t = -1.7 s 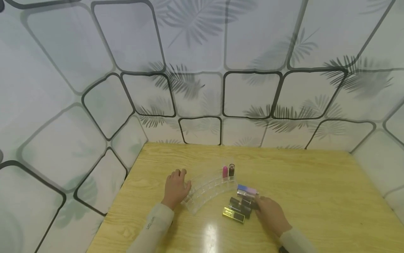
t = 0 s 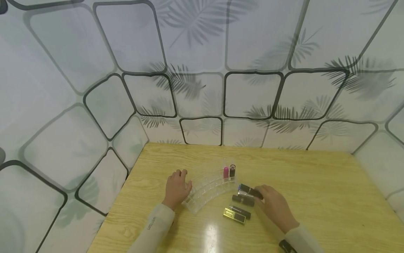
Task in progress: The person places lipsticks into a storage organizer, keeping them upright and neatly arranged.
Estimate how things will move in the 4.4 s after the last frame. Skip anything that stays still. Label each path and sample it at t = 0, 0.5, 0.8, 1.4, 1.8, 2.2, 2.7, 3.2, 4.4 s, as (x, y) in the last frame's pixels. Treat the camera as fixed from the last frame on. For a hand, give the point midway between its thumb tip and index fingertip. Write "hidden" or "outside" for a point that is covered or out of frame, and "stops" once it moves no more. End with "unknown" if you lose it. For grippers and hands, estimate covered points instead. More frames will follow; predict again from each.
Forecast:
left hand: (188, 177) (188, 177) (188, 177) (195, 173) (226, 179) (240, 187) (238, 191) (242, 197) (250, 197)

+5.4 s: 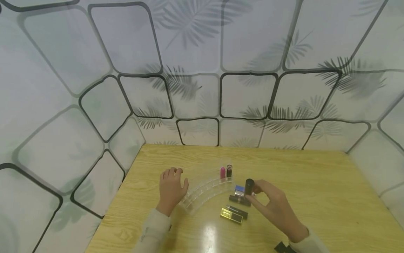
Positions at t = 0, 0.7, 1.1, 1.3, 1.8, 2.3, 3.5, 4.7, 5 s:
black lipstick tube: (249, 188) (248, 188) (242, 183) (238, 180) (227, 173) (219, 171) (214, 173) stops
right hand: (248, 192) (244, 190) (240, 187) (236, 185) (225, 177) (217, 173) stops

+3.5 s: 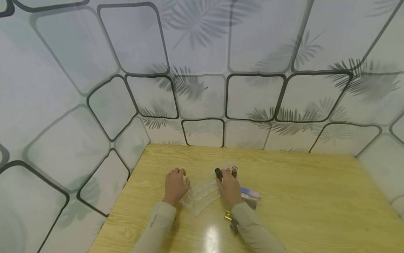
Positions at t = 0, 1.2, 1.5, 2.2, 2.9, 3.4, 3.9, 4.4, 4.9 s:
right hand: (218, 175) (219, 176) (220, 175) (226, 174) (249, 192) stops

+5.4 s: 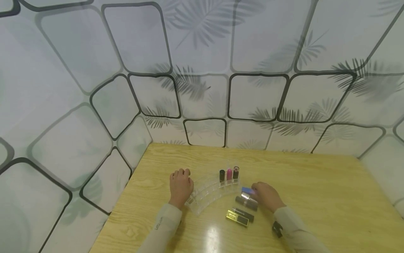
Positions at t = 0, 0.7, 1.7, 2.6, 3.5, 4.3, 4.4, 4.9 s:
left hand: (189, 176) (189, 176) (189, 176) (206, 171) (244, 196) (248, 198) (248, 197) (247, 192)

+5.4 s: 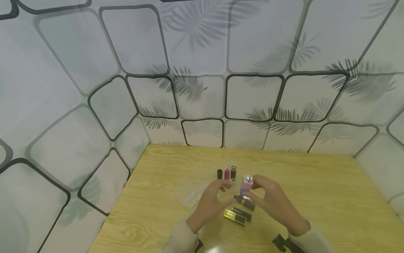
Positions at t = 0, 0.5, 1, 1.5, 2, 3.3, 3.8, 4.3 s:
blue and pink gradient lipstick: (246, 186) (245, 186) (242, 186) (228, 181) (217, 176) (212, 176) stops
left hand: (234, 192) (201, 177) (190, 177) (188, 176) stops
right hand: (244, 191) (242, 191) (240, 191) (224, 187) (214, 178) (211, 179) stops

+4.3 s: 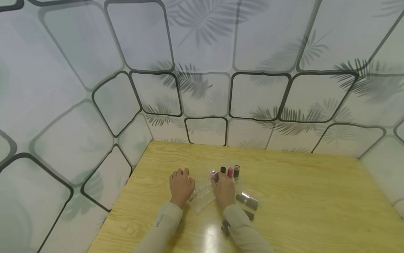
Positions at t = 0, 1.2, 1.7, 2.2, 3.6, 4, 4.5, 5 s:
right hand: (213, 178) (216, 179) (223, 185) (230, 188) (251, 197) stops

